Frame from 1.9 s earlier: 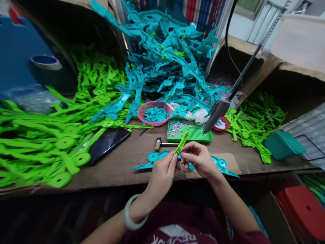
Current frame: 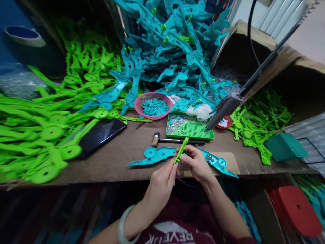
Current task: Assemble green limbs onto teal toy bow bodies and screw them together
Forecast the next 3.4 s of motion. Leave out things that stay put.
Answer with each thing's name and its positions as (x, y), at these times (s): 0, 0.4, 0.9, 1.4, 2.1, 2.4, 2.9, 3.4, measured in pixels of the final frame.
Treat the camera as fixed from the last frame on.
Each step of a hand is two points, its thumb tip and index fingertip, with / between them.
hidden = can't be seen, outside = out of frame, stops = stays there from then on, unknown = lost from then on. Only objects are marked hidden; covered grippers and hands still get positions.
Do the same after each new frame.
green plastic bow limb: (179, 153) (121, 147) (146, 157) (143, 157) (144, 158) (147, 157) (150, 158) (151, 160)
teal toy bow body: (183, 157) (192, 154) (197, 160) (192, 160) (195, 157) stops
small hammer with black handle: (174, 141) (174, 141) (174, 141) (174, 141) (167, 125) (164, 124) stops
left hand: (176, 166)/(181, 167) (137, 156)/(137, 155) (155, 160)/(154, 164) (155, 157)/(150, 164) (157, 159)/(152, 165) (157, 161)/(152, 169) (154, 169)/(158, 163) (157, 171)/(159, 172)
right hand: (178, 156)/(180, 151) (155, 151)/(158, 147) (179, 176)/(175, 167) (176, 152)/(173, 153) (153, 126)/(153, 128) (159, 163)/(157, 155) (162, 176)/(157, 176) (172, 170)/(168, 174)

